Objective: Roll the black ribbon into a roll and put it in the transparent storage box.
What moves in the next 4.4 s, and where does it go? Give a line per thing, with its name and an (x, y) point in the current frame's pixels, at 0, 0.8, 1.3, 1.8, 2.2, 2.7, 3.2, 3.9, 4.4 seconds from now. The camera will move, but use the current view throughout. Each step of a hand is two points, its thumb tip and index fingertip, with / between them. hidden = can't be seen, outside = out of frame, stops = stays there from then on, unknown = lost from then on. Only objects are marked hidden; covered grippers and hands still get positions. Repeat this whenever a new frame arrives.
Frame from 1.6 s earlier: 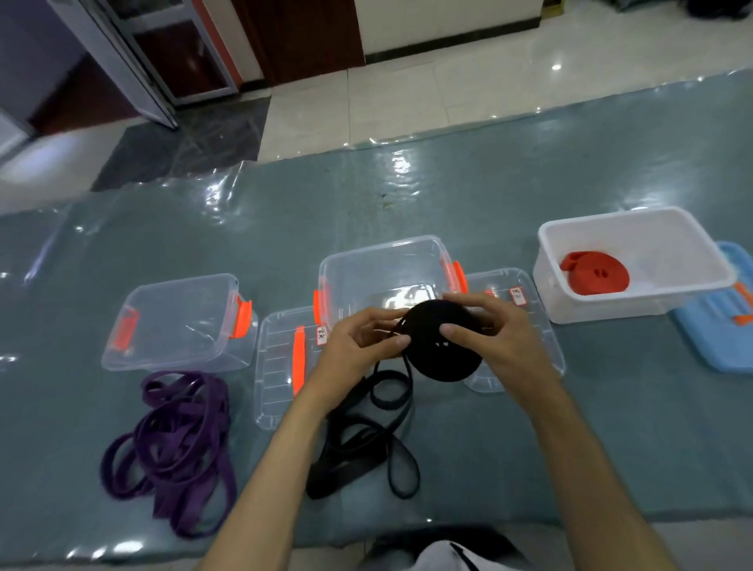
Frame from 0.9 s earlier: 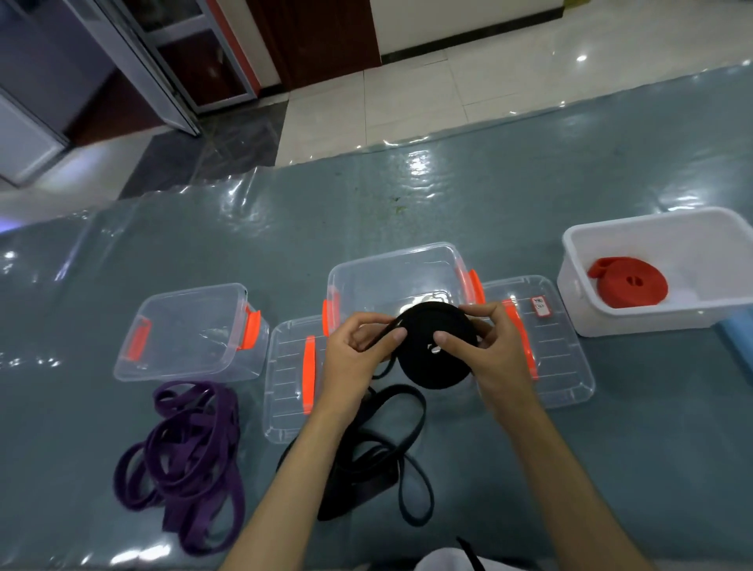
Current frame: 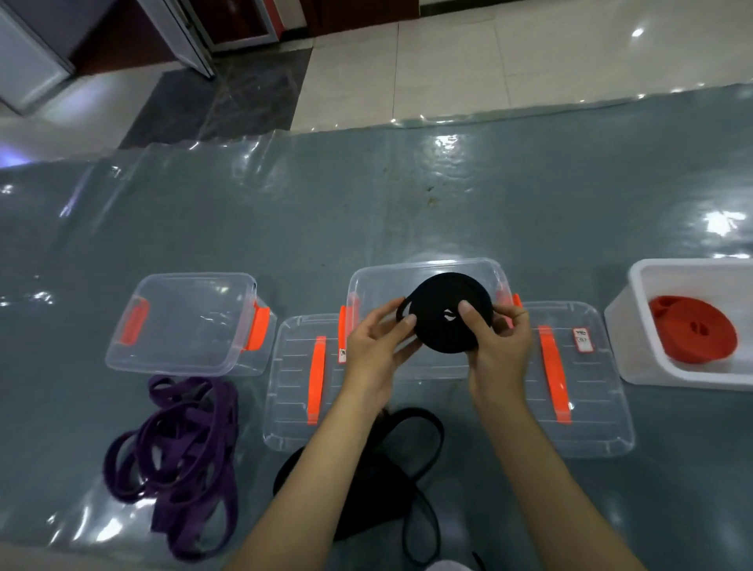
black ribbon: (449, 313) (429, 328) (428, 327) (425, 342) stops
black ribbon: (379, 485) (379, 485) (379, 485) (379, 485) (370, 484) (373, 482) (387, 482) (412, 463) (410, 424)
left hand: (412, 319)/(406, 302) (410, 315)/(403, 309) (404, 319)/(401, 317) (366, 390)/(370, 383) (312, 476)/(290, 443) (294, 464)/(287, 464) (345, 440)/(325, 419) (420, 441)/(414, 422) (404, 456)/(411, 414)
right hand: (461, 307)/(487, 306) (436, 337)/(447, 336) (439, 338)/(444, 333) (451, 401)/(443, 390) (431, 479)/(433, 456) (443, 456)/(448, 416) (436, 442)/(432, 405) (444, 436)/(425, 421) (478, 395)/(467, 389)

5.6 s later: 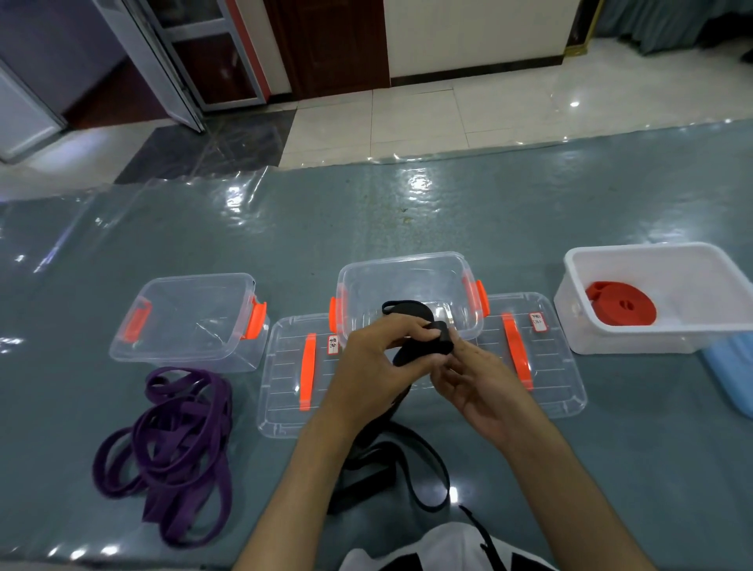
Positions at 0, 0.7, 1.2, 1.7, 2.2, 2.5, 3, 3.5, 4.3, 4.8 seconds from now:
black ribbon: (426, 345) (420, 343) (421, 348) (428, 346) (426, 339) (441, 341) (448, 331) (446, 320) (440, 325) (452, 313)
left hand: (437, 356)/(430, 332) (429, 352)/(426, 320) (429, 340)/(415, 319) (427, 337)/(420, 324) (427, 337)/(419, 325) (429, 335)/(437, 309) (439, 331)/(451, 296) (443, 335)/(429, 288) (432, 324)/(433, 284) (436, 310)/(425, 277)
right hand: (445, 329)/(424, 335) (445, 335)/(442, 308) (447, 342)/(450, 329) (441, 350)/(453, 307) (432, 353)/(438, 313) (457, 330)/(443, 317) (463, 331)/(451, 310) (465, 322)/(457, 288) (457, 335)/(465, 286) (460, 308)/(473, 298)

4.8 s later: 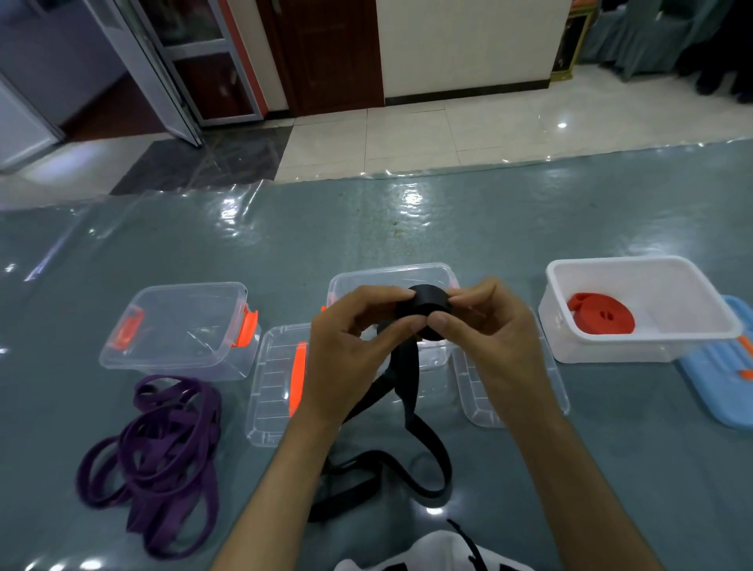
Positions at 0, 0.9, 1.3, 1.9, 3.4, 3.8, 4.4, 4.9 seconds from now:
black ribbon: (424, 311) (407, 222) (408, 212) (409, 204) (401, 205) (400, 216) (408, 213) (403, 224)
left hand: (416, 312)/(405, 282) (400, 230)/(390, 196) (391, 214)/(380, 185) (391, 208)/(384, 161) (382, 207)/(370, 155) (376, 223)/(369, 174) (373, 224)/(366, 191) (380, 237)/(371, 190)
right hand: (437, 310)/(451, 302) (420, 213)/(443, 199) (417, 190)/(441, 171) (415, 183)/(445, 180) (414, 210)/(435, 173) (410, 215)/(440, 188) (416, 199)/(439, 148) (421, 207)/(439, 196)

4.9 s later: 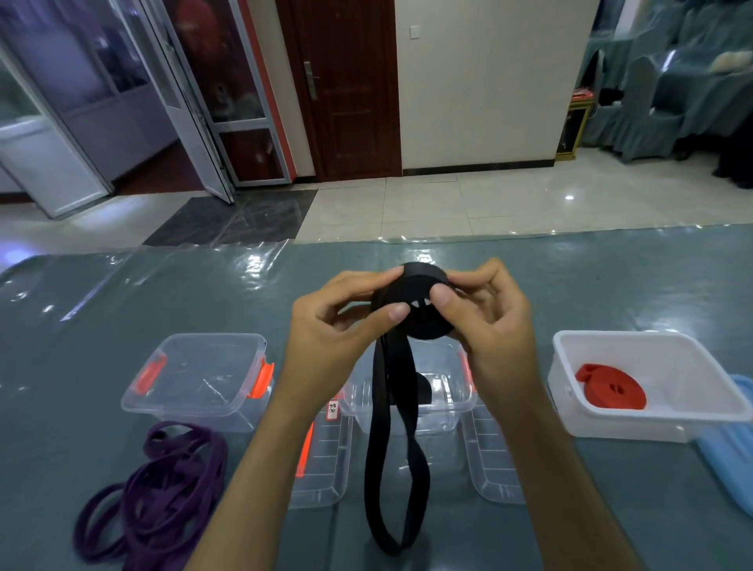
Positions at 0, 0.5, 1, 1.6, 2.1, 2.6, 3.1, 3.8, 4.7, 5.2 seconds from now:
black ribbon: (419, 301) (411, 313) (425, 303) (412, 322) (432, 312) (425, 335) (414, 333) (413, 343) (425, 335) (430, 330)
left hand: (399, 311)/(393, 272) (389, 306)/(382, 280) (401, 312)/(399, 282) (391, 309)/(388, 286) (399, 330)/(393, 285) (395, 331)/(395, 291) (383, 325)/(380, 301) (393, 335)/(387, 302) (398, 343)/(394, 301) (375, 349)/(390, 328)
right hand: (434, 289)/(449, 281) (418, 310)/(448, 285) (440, 303)/(459, 253) (423, 316)/(447, 297) (453, 301)/(466, 276) (445, 321)/(466, 311) (434, 321)/(448, 302) (431, 317)/(434, 284) (424, 333)/(434, 282) (430, 326)/(438, 287)

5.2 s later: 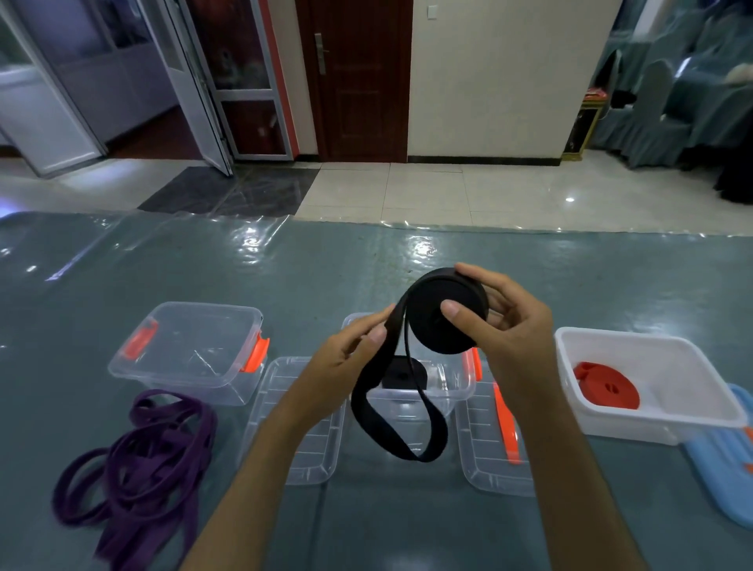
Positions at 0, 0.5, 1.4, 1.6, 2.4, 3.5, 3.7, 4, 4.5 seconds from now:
black ribbon: (445, 312) (433, 314) (425, 332) (422, 330) (426, 322) (442, 345) (438, 347) (432, 331) (447, 343)
left hand: (385, 328)/(400, 307) (361, 328)/(358, 347) (410, 335)/(404, 313) (404, 327)/(399, 307) (407, 317)/(406, 276) (419, 329)/(416, 306) (415, 326)/(415, 300) (403, 324)/(404, 294) (418, 329)/(413, 301)
right hand: (446, 307)/(459, 266) (431, 310)/(443, 269) (433, 327)/(437, 278) (449, 315)/(444, 268) (444, 307)/(448, 270) (446, 333)/(463, 282) (446, 334)/(461, 309) (440, 322)/(452, 292) (456, 329)/(473, 313)

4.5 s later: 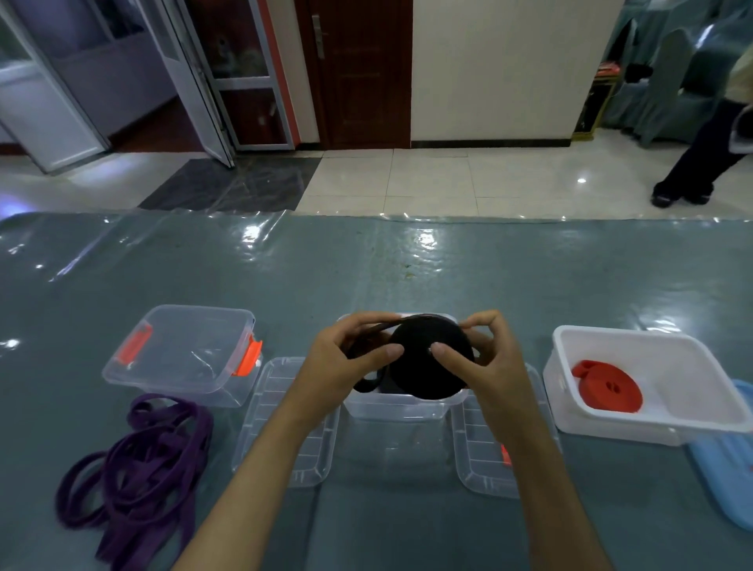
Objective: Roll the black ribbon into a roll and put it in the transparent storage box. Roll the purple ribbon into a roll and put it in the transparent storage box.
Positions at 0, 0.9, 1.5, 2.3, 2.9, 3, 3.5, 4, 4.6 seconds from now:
black ribbon: (428, 357) (366, 345) (390, 349) (396, 368) stops
purple ribbon: (145, 474) (145, 474) (145, 474) (145, 474) (145, 474) (145, 474) (173, 479) (183, 475) (140, 458)
left hand: (397, 342)/(394, 312) (337, 344)/(327, 335) (373, 347)/(367, 339) (382, 365)/(376, 353) (263, 431)/(266, 423) (226, 452)/(228, 441) (87, 468)/(107, 458) (116, 475)/(99, 474) (39, 400)/(19, 382)
right hand: (435, 344)/(456, 325) (371, 333)/(393, 331) (404, 347)/(408, 338) (408, 369)/(409, 368) (342, 409)/(341, 400) (309, 425)/(307, 417) (155, 478)/(170, 463) (168, 469)/(189, 432) (127, 423)/(134, 418)

